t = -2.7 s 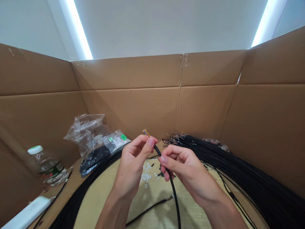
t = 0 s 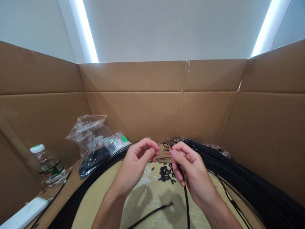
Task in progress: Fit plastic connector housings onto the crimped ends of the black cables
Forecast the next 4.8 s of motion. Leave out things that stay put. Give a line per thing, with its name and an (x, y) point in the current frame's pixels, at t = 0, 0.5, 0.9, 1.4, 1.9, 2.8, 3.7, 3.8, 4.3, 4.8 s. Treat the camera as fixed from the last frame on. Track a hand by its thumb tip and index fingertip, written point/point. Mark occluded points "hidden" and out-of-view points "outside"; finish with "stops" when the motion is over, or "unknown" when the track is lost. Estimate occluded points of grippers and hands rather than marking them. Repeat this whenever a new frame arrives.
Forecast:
black cable with crimped wire ends: (185, 190) (189, 197) (192, 199) (192, 206) (194, 198) (195, 199) (195, 202) stops
small white connector housing: hidden hidden hidden hidden (167, 152) (172, 155) (172, 158) stops
left hand: (159, 148)/(159, 151) (170, 152)/(170, 157) (172, 155)/(171, 162) (172, 154)/(172, 160) (170, 153)/(172, 151) (173, 157)/(173, 155) (175, 158)/(177, 157) (175, 158)/(177, 157) (174, 159)/(179, 161) (173, 160)/(179, 159)
right hand: (169, 149)/(171, 156) (171, 155)/(172, 164) (176, 153)/(178, 162) (173, 157)/(170, 161) (174, 153)/(175, 161) (175, 155)/(178, 166) (174, 160)/(179, 171) (174, 159)/(180, 172) (173, 162)/(176, 171) (175, 162)/(178, 169)

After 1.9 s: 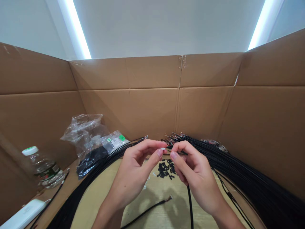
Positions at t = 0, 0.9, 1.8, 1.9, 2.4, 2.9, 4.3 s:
small white connector housing: (163, 149) (168, 152) (168, 155) (168, 155) (169, 156) (169, 155) hidden
left hand: (165, 150)/(168, 148) (169, 154)/(169, 152) (171, 155)/(173, 154) (171, 155)/(173, 154) (169, 156)/(174, 158) (169, 157)/(174, 156) (167, 154)/(173, 158)
right hand: (169, 149)/(171, 157) (171, 152)/(174, 163) (169, 156)/(175, 168) (169, 156)/(176, 169) (169, 159)/(172, 167) (170, 158)/(174, 166) (171, 156)/(171, 162)

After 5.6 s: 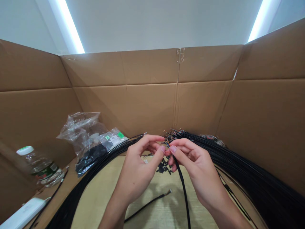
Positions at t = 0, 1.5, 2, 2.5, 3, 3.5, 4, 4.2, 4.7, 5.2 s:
small white connector housing: (163, 144) hidden hidden hidden hidden hidden hidden hidden hidden (169, 149)
left hand: (165, 147)/(167, 143) (167, 146)/(168, 151) (166, 146)/(169, 151) (166, 145)/(167, 150) (167, 148)/(169, 151) (167, 147)/(169, 152) (166, 145)/(166, 146) (167, 148)/(169, 150) (167, 147)/(170, 152) (166, 148)/(168, 156)
right hand: (168, 145)/(167, 148) (168, 144)/(167, 152) (170, 143)/(168, 151) (167, 146)/(166, 153) (167, 145)/(167, 152) (167, 144)/(166, 151) (166, 146)/(165, 155) (168, 146)/(167, 156) (168, 146)/(167, 156) (172, 142)/(173, 147)

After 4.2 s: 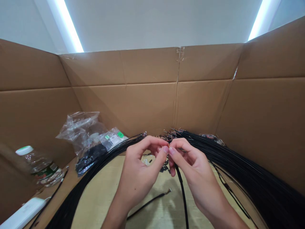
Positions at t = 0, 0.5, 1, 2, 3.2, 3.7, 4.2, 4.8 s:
left hand: (166, 147)/(169, 149) (167, 147)/(169, 152) (166, 148)/(168, 156) (169, 149)/(176, 147) (170, 149)/(170, 150) (170, 149)/(174, 151) (171, 149)/(177, 150) (171, 150)/(173, 152)
right hand: (168, 145)/(167, 156) (168, 146)/(166, 155) (171, 141)/(173, 146) (170, 151)/(172, 160) (172, 149)/(169, 157) (168, 151)/(168, 159) stops

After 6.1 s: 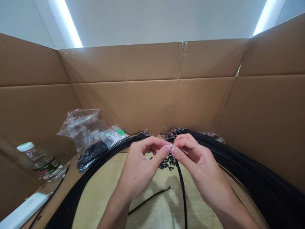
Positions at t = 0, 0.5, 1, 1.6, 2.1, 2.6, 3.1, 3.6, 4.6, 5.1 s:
right hand: (170, 145)/(171, 155) (170, 146)/(172, 158) (169, 146)/(173, 159) (172, 151)/(168, 152) (171, 150)/(165, 150) (169, 144)/(170, 156) (172, 147)/(173, 164) (172, 147)/(170, 160) (172, 145)/(172, 145) (172, 144)/(174, 148)

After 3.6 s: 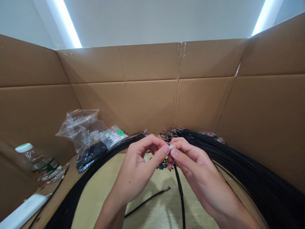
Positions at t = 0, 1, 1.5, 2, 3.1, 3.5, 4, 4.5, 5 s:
small white connector housing: (171, 147) hidden hidden hidden hidden hidden hidden hidden (164, 147)
left hand: (173, 147)/(172, 156) (169, 147)/(172, 151) (169, 144)/(172, 144) (168, 145)/(169, 147) (166, 151)/(174, 155) (163, 148)/(167, 153) (169, 151)/(174, 152) (169, 150)/(172, 157) (171, 149)/(172, 148)
right hand: (170, 148)/(169, 161) (171, 145)/(171, 146) (171, 145)/(172, 148) (167, 148)/(169, 156) (172, 155)/(166, 157) (172, 150)/(169, 153) (172, 149)/(172, 156) (169, 154)/(171, 160) (176, 147)/(172, 154)

